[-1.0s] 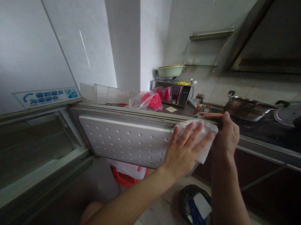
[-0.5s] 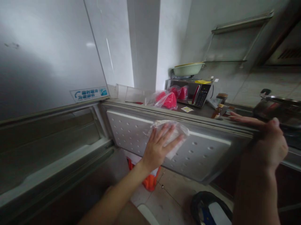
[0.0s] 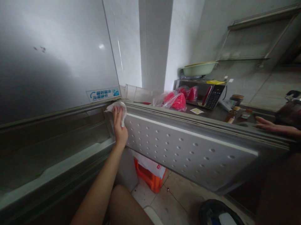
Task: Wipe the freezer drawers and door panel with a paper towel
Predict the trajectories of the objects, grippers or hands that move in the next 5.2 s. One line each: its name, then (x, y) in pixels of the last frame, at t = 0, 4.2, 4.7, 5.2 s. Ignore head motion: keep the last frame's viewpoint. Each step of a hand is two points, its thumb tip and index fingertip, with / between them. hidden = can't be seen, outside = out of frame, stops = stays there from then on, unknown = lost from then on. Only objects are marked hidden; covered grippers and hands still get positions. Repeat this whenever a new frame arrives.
white paper towel: (118, 112) (120, 120) (205, 159) (232, 180)
left hand: (123, 124)/(122, 108) (127, 128)/(124, 114) (202, 169)/(215, 154) (230, 192)/(251, 185)
right hand: outside/(272, 133) outside/(285, 146) outside/(284, 143) outside/(289, 143)

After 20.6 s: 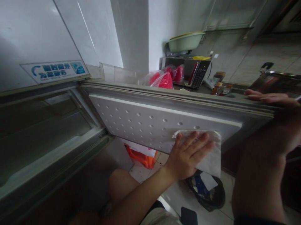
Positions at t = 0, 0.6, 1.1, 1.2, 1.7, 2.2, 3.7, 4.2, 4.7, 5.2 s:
white paper towel: (203, 150) (165, 141) (112, 124) (122, 125) (208, 154) (156, 144) (144, 139) (202, 160) (157, 148) (125, 138)
left hand: (197, 157)/(211, 142) (163, 146)/(174, 138) (121, 130)/(114, 118) (130, 133)/(124, 120) (201, 160)/(216, 153) (153, 147)/(164, 143) (150, 147)/(150, 135) (197, 164)/(213, 160) (154, 150)/(164, 149) (129, 142)/(132, 134)

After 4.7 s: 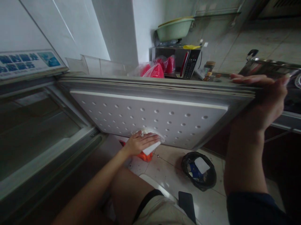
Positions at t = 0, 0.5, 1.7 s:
white paper towel: (151, 141) (119, 135) (168, 151)
left hand: (149, 143)/(158, 141) (123, 138)/(125, 130) (165, 154)/(172, 151)
right hand: outside/(249, 84) (297, 77)/(249, 84) outside/(248, 84)

